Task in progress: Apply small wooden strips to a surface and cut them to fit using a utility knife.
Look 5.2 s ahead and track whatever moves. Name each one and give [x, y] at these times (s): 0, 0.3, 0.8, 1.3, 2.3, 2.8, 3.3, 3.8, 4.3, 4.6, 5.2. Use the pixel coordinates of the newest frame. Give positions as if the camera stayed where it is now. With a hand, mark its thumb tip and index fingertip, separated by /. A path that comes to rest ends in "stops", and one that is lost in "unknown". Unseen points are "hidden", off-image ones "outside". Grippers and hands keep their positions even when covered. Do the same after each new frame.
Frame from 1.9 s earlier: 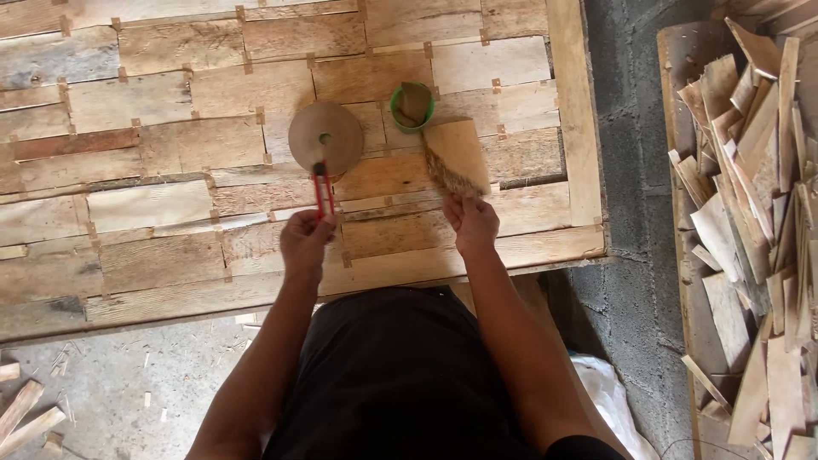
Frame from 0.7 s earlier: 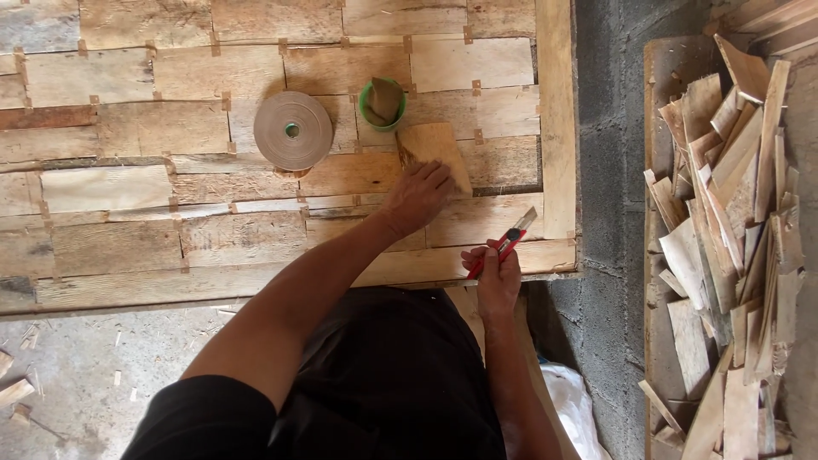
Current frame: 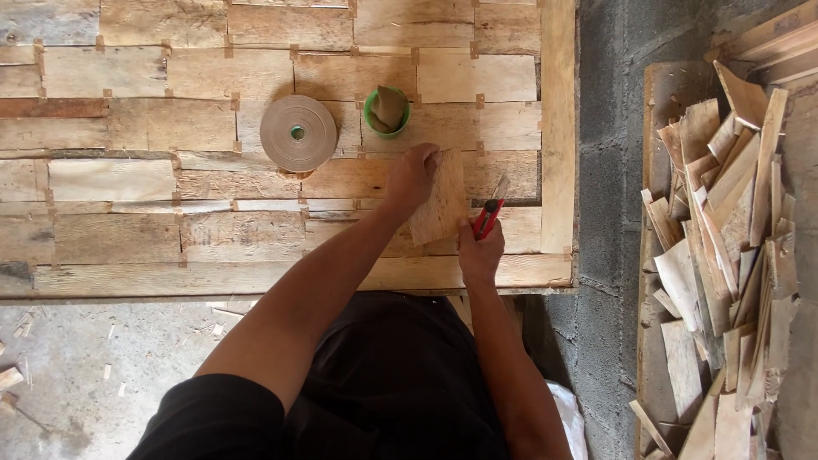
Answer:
red utility knife: [489, 213] [485, 205] [476, 191] [461, 169] [459, 170] [460, 183] [461, 197] [459, 213] [457, 230] [458, 243] [479, 212]
wide wood veneer piece with rough edge: [440, 199] [441, 187] [443, 180] stops
left hand: [439, 159]/[438, 155] [436, 192]/[449, 172] [439, 221]/[451, 172] [444, 215]/[450, 164] [446, 203]/[449, 163] [445, 210]/[449, 165] [440, 215]/[449, 166] [439, 217]/[455, 168] [439, 221]/[455, 169] [438, 219]/[455, 169] [440, 220]/[447, 167]
right hand: [462, 219]/[469, 224] [456, 209]/[466, 213] [473, 204]/[478, 188] [457, 187]/[468, 156] [461, 193]/[466, 164] [463, 208]/[464, 178] [464, 224]/[466, 192] [462, 242]/[465, 210] [459, 259]/[464, 228] [463, 275]/[467, 234] [463, 225]/[475, 225]

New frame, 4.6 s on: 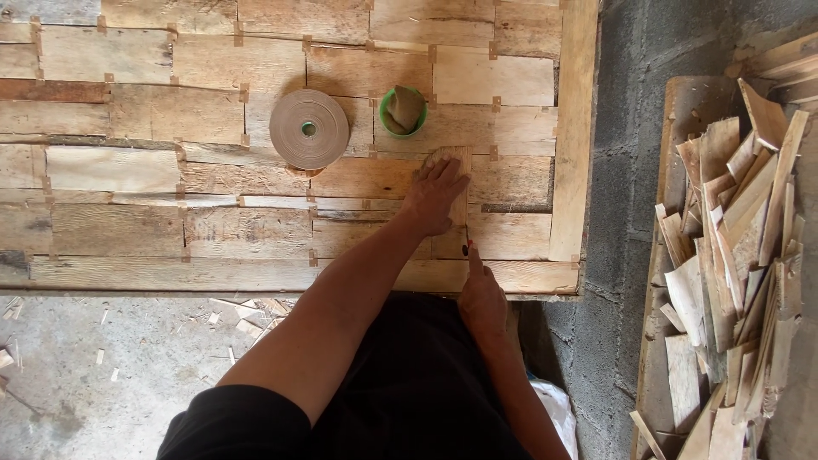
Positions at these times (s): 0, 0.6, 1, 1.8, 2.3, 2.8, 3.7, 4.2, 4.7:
red utility knife: [468, 249] [490, 219] [491, 196] [577, 240] [461, 177] [460, 166] [461, 167] [459, 173] [460, 187]
long thin wood sliver: hidden [470, 186] [468, 184] [575, 209] stops
left hand: [448, 223]/[468, 173] [450, 224]/[460, 171] [449, 223]/[458, 172] [452, 224]/[459, 171] [451, 216]/[458, 169] [455, 192]/[455, 156] [452, 203]/[456, 155] [453, 209]/[452, 161] [446, 217]/[452, 162]
right hand: [472, 281]/[477, 241] [474, 231]/[486, 231] [464, 212]/[480, 213] [554, 243]/[568, 250] [457, 212]/[471, 174] [449, 203]/[471, 161] [453, 200]/[472, 162] [453, 210]/[467, 172] [458, 221]/[468, 184]

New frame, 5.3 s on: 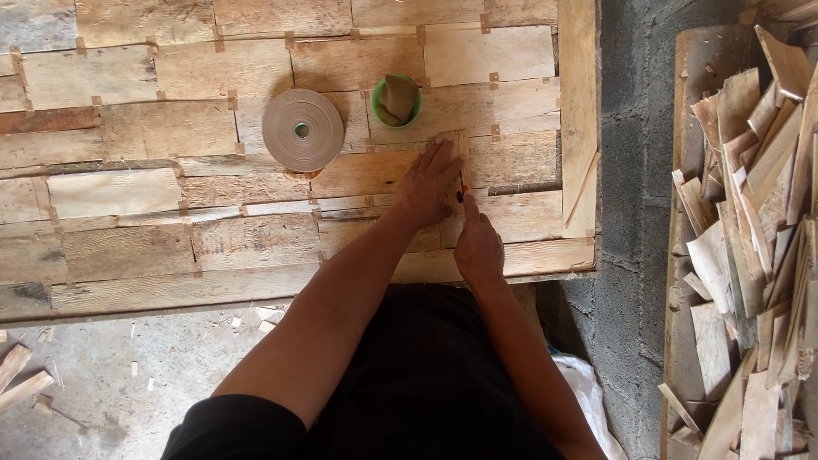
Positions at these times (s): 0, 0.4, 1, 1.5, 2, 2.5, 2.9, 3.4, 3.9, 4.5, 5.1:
red utility knife: [463, 195] [463, 206] [464, 236] [478, 258] [473, 239] [493, 249] stops
wide wood veneer piece with rough edge: [444, 171] [442, 169] [441, 170] [434, 174] [417, 182] [372, 200] stops
narrow wood veneer strip: hidden hidden [462, 171] [462, 171] [462, 171] [466, 176] [537, 188] [522, 191] [521, 189] [517, 190] [537, 191]
left hand: [450, 213]/[461, 158] [448, 213]/[459, 156] [452, 215]/[459, 154] [438, 223]/[454, 152] [427, 230]/[444, 159] [394, 250]/[379, 180] [466, 250]/[471, 203] [473, 251]/[476, 199] [476, 249]/[480, 201] [473, 250]/[476, 201] [483, 234]/[480, 191]
right hand: [467, 231]/[470, 194] [466, 239]/[471, 205] [468, 272]/[475, 231] [490, 269]/[491, 255] [481, 231]/[487, 222] [471, 204]/[477, 203] [575, 199]/[568, 193] [566, 188]/[560, 185] [560, 185]/[556, 180] [555, 188]/[556, 185] [589, 187]/[579, 186]

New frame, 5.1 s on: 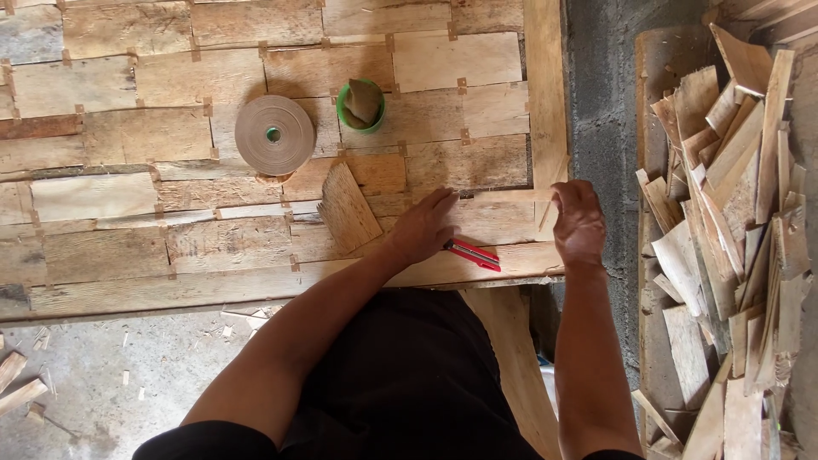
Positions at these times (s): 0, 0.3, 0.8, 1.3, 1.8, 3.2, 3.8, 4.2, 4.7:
red utility knife: [470, 253] [470, 253] [455, 248] [465, 244] [440, 149] [435, 141] [438, 164] [443, 188] [441, 151]
narrow wood veneer strip: [514, 195] [483, 207] [432, 158] [426, 151] stops
left hand: [458, 238]/[455, 195] [455, 217]/[463, 213] [428, 168]/[426, 171] [414, 162]/[408, 164] [429, 195]/[425, 153] [427, 183]/[425, 147] [428, 190]/[425, 151] stops
right hand: [564, 190]/[554, 190] [510, 195]/[498, 189] [460, 267]/[473, 246] [477, 259]/[482, 247] [444, 178]/[450, 138] [444, 180]/[444, 139] [446, 199]/[446, 163] [456, 228]/[453, 188] [445, 182]/[449, 144]

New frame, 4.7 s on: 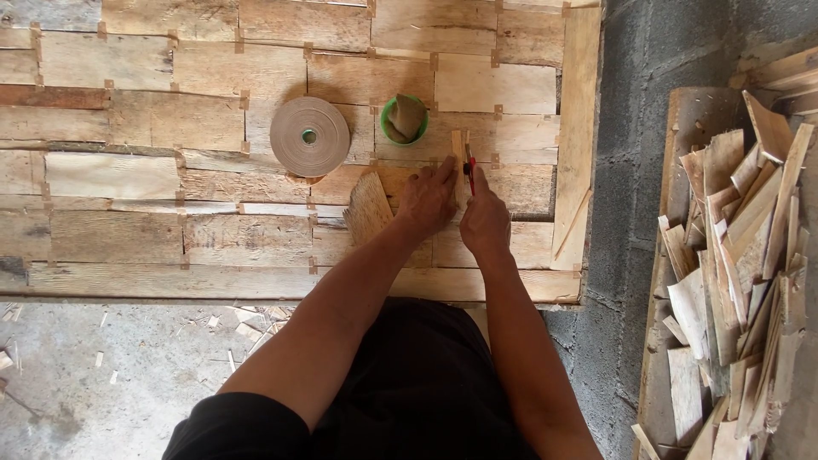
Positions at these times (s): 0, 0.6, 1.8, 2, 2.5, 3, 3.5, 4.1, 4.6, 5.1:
red utility knife: [470, 171] [467, 173] [464, 199] [465, 211] [474, 267] [467, 258] [476, 258] stops
long thin wood sliver: [573, 224] [573, 224] [573, 224] [573, 224] [573, 224] [573, 224] [572, 203] [466, 139] [579, 296] hidden
narrow wood veneer strip: [459, 167] [458, 167] [456, 168] [456, 168] [455, 168] [455, 160] [434, 167] [341, 214] [348, 200] [384, 221]
short thin wood sliver: hidden hidden [466, 152] [466, 152] [466, 152] [466, 152] [466, 152] [459, 139] [579, 298] hidden
left hand: [450, 210]/[452, 169] [451, 211]/[452, 167] [449, 210]/[450, 170] [448, 212]/[450, 168] [441, 189]/[450, 173] [447, 183]/[438, 157] [428, 192]/[424, 190] [346, 234]/[343, 230] [346, 219]/[351, 209] [390, 237]/[391, 233]
right hand: [471, 202]/[478, 165] [468, 203]/[476, 167] [467, 234]/[472, 197] [468, 247]/[472, 210] [484, 280]/[482, 268] [486, 257]/[493, 253] [560, 226]/[567, 227] [464, 162]/[474, 165] [566, 297]/[561, 293] [495, 324]/[507, 328]

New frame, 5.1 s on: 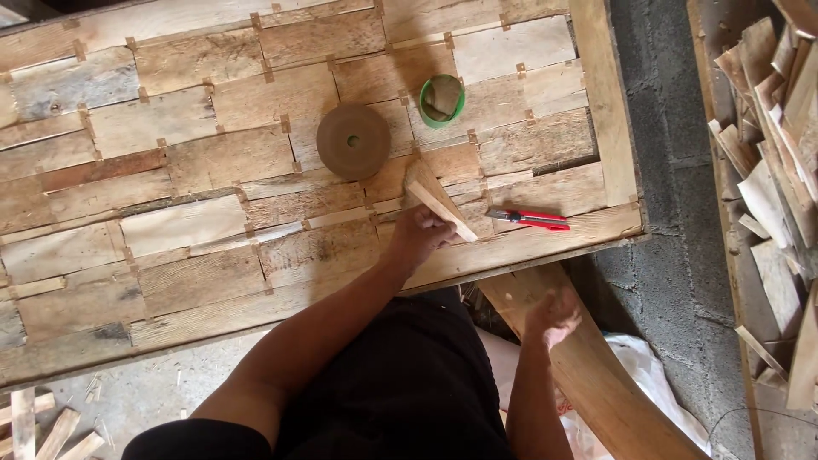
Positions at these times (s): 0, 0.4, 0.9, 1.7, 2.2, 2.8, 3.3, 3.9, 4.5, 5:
red utility knife: [532, 218] [532, 218] [532, 218] [532, 218] [532, 218] [532, 218] [532, 218] [549, 240] [566, 263] [582, 199]
narrow wood veneer strip: [442, 211] [477, 209] [576, 184] [560, 179] [556, 180] [554, 181] [559, 175] [556, 174] [558, 173] [547, 172]
left hand: [452, 224]/[451, 220] [497, 221]/[492, 222] [529, 252]/[526, 217] [533, 246]/[522, 199] [527, 243]/[522, 197] [525, 232]/[521, 196] [544, 228]/[544, 187] [538, 209]/[542, 185] [544, 213]/[537, 197] [546, 203]/[562, 169]
right hand: [557, 289]/[570, 290] [518, 226]/[515, 223] [611, 181]/[608, 183] [579, 173]/[580, 174] [576, 175]/[588, 169] [570, 179]/[589, 170] [573, 173]/[590, 165] [520, 243]/[528, 228] [576, 264]/[573, 263] [588, 212]/[590, 191]

